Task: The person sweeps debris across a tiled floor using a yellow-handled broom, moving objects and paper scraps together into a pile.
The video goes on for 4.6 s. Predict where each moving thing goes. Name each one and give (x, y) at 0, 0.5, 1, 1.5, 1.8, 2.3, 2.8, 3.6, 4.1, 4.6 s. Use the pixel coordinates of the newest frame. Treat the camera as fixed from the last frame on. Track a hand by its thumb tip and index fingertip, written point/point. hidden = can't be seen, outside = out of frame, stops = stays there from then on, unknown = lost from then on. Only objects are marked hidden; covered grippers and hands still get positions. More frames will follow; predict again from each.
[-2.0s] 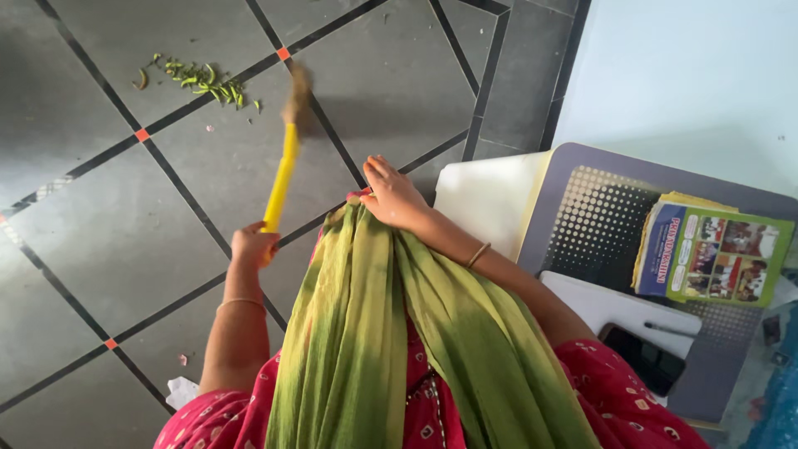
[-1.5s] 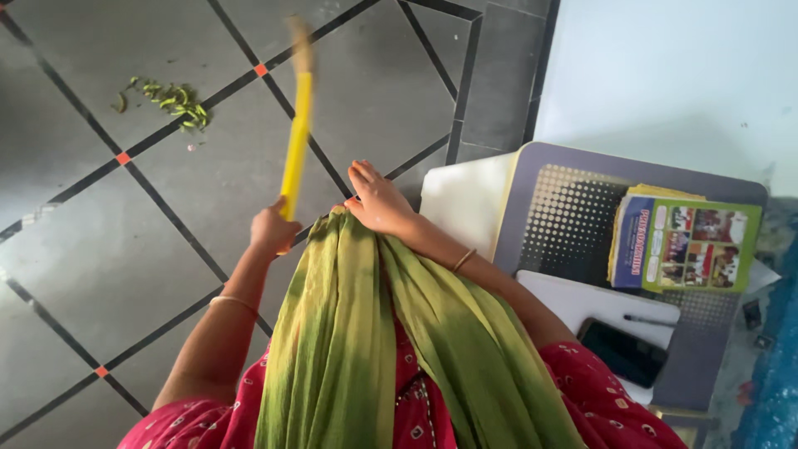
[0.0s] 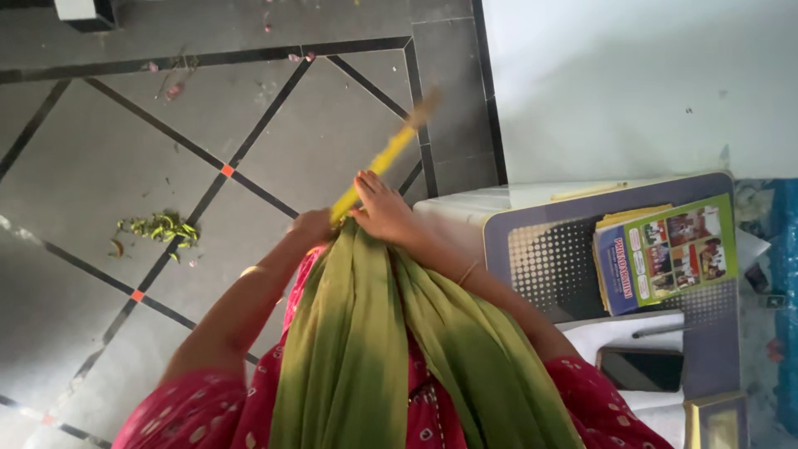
yellow-handled broom: (384, 160) (417, 160) (290, 112) (411, 120) (401, 100) (344, 56) (463, 143) (427, 41) (443, 51) outside
left hand: (344, 233)/(332, 218) (370, 200)/(369, 185) (287, 171)/(282, 176) (359, 170)/(354, 167) (361, 157)/(354, 155) (334, 131)/(328, 116) (408, 148)/(411, 145) (372, 90)/(377, 80) (379, 59)/(381, 58) (394, 12)/(398, 6)
right hand: (354, 211)/(359, 177) (369, 197)/(380, 165) (347, 177)/(353, 144) (351, 154)/(360, 120) (369, 135)/(374, 100) (380, 119)/(383, 90) (406, 99)/(412, 68) (407, 64)/(418, 31) (402, 18)/outside outside

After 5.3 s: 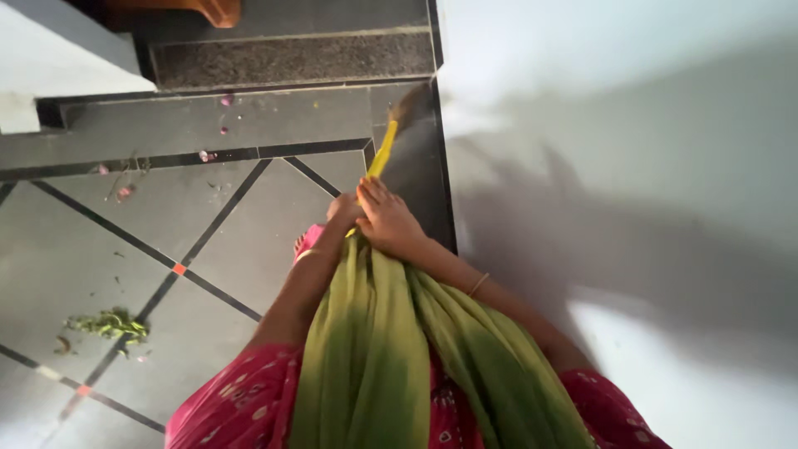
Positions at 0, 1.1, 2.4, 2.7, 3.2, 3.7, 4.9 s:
yellow-handled broom: (383, 155) (339, 181) (201, 261) (143, 294) (224, 259) (130, 376) (101, 332)
pink onion peel: (126, 192) (126, 192) (126, 192) (43, 247) (44, 238) stops
left hand: (370, 210)/(361, 196) (335, 252)/(321, 237) (238, 323)/(225, 314) (206, 348)/(187, 337) (240, 341)/(236, 329) (191, 415)/(183, 410) (157, 356)/(156, 355)
right hand: (359, 220)/(361, 186) (309, 259)/(293, 230) (236, 304)/(207, 283) (218, 315)/(187, 295) (206, 331)/(173, 313) (192, 337)/(158, 322) (186, 323)/(152, 306)

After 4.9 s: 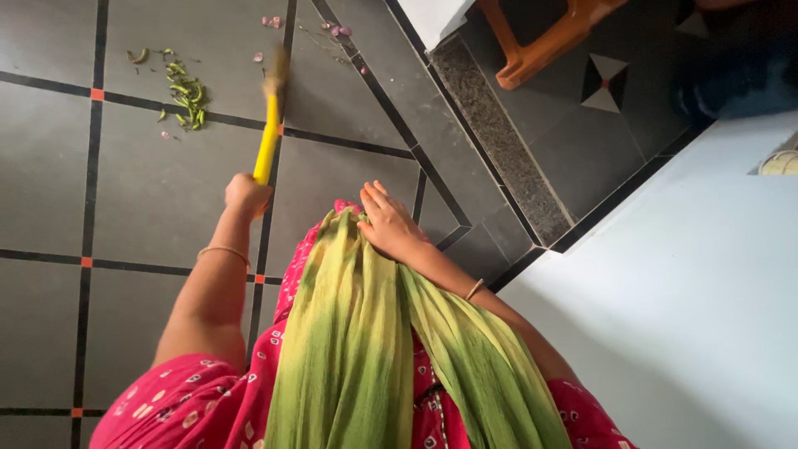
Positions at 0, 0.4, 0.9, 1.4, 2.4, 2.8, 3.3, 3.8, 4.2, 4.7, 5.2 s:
yellow-handled broom: (269, 137) (379, 126) (389, 111) (361, 67) (356, 45) (409, 34) (271, 17) (314, 32) (233, 79) (192, 41) (223, 138)
pile of green vegetable scraps: (185, 92) (185, 92) (185, 92) (185, 92) (185, 92) (185, 92) (185, 92) (185, 92) (185, 92) (98, 42) (107, 61)
small purple onion: (340, 31) (340, 31) (340, 31) outside outside outside outside outside outside hidden hidden
left hand: (271, 194)/(264, 190) (355, 195)/(349, 171) (371, 179)/(361, 162) (361, 146)/(352, 126) (364, 120)/(359, 111) (396, 88)/(388, 76) (284, 82)/(274, 75) (306, 109)/(298, 91) (244, 154)/(229, 143) (228, 135)/(217, 123) (233, 229)/(226, 212)
right hand: (361, 224)/(364, 192) (377, 203)/(379, 170) (417, 158)/(415, 125) (436, 135)/(432, 102) (442, 117)/(438, 83) (425, 102)/(422, 68) (384, 79)/(381, 43) (353, 69)/(344, 34) (344, 70)/(335, 36) (330, 66)/(316, 33) (315, 82)/(297, 52)

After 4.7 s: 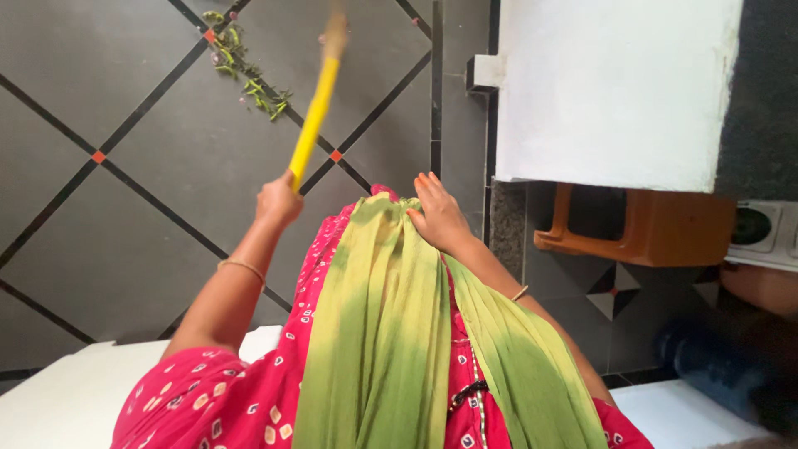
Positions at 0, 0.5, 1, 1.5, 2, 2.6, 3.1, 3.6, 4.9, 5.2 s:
yellow-handled broom: (318, 107) (288, 182) (250, 109) (372, 151) (279, 107) (459, 121) (427, 52) (499, 28) (480, 19) outside
pile of green vegetable scraps: (244, 70) (248, 75) (202, 45) (197, 39) stops
left hand: (295, 193)/(293, 175) (245, 264)/(248, 243) (270, 194)/(261, 184) (329, 216)/(328, 193) (284, 173)/(277, 166) (444, 154)/(441, 145) (429, 108)/(428, 96) (439, 68)/(435, 56) outside outside
right hand: (411, 211)/(418, 180) (391, 216)/(393, 183) (404, 221)/(409, 188) (405, 224)/(388, 203) (421, 190)/(408, 178) (427, 139)/(421, 146) (427, 94)/(426, 96) (479, 66)/(479, 69) (465, 49)/(462, 53) (410, 43)/(411, 43)

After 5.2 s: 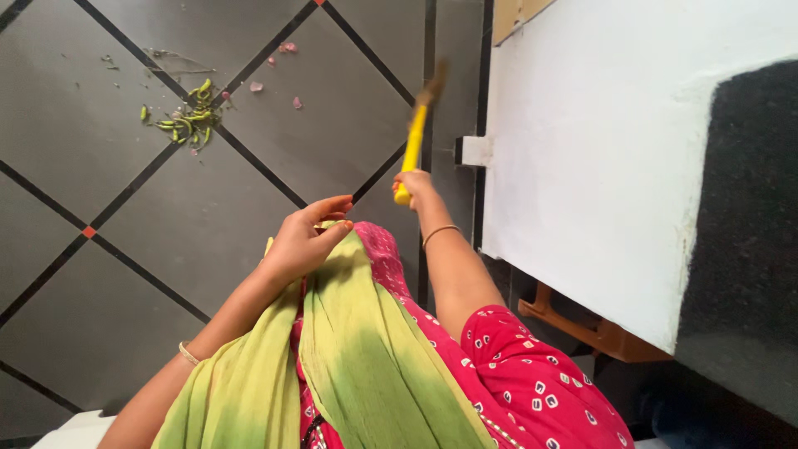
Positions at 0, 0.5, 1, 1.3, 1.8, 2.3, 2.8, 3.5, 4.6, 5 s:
yellow-handled broom: (415, 135) (314, 107) (345, 143) (278, 138) (342, 85) (424, 75) (347, 17) (449, 21) outside outside
left hand: (349, 224)/(349, 198) (314, 222)/(315, 196) (282, 216)/(284, 191) (267, 215)/(267, 189) (323, 175)/(326, 152) (356, 88)/(356, 71) (375, 42)/(374, 27) (383, 13)/(377, 1) outside outside
right hand: (395, 176)/(397, 175) (330, 168)/(330, 164) (332, 196)/(333, 195) (281, 201)/(282, 200) (349, 149)/(349, 141) (399, 124)/(402, 123) (372, 81)/(370, 75) (422, 72)/(425, 69) (461, 41)/(462, 42) (364, 25)/(363, 21)

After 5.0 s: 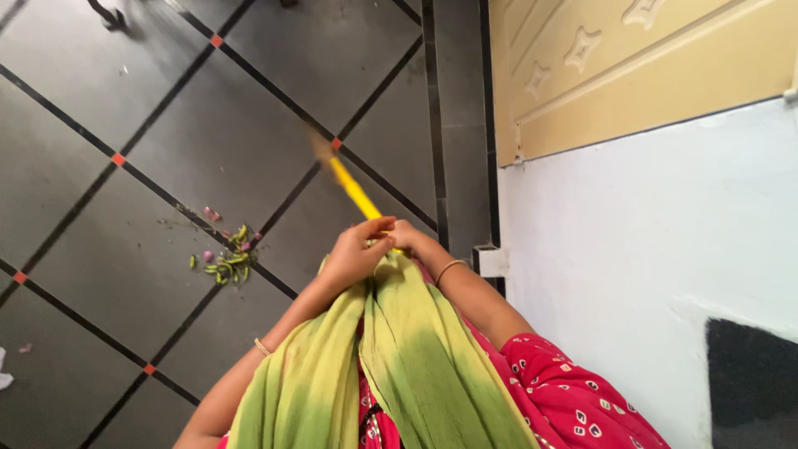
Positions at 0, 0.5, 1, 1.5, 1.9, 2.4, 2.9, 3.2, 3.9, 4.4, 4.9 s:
yellow-handled broom: (355, 192) (430, 121) (413, 134) (370, 109) (492, 83) (422, 78) (478, 24) (499, 33) (430, 10) (501, 30) outside
left hand: (389, 238)/(390, 218) (374, 214)/(377, 196) (348, 199)/(350, 182) (367, 177)/(370, 161) (404, 129)/(402, 113) (435, 95)/(431, 82) (456, 67)/(449, 55) (456, 58)/(449, 46) (477, 47)/(472, 39) (471, 49)/(466, 41) (456, 5)/(463, 20)
right hand: (378, 238)/(376, 229) (433, 187)/(438, 173) (411, 194)/(412, 189) (402, 170)/(398, 157) (478, 128)/(478, 127) (435, 133)/(434, 129) (483, 83)/(481, 79) (498, 74)/(497, 76) (466, 58)/(463, 56) (496, 64)/(495, 68) (456, 23)/(453, 27)

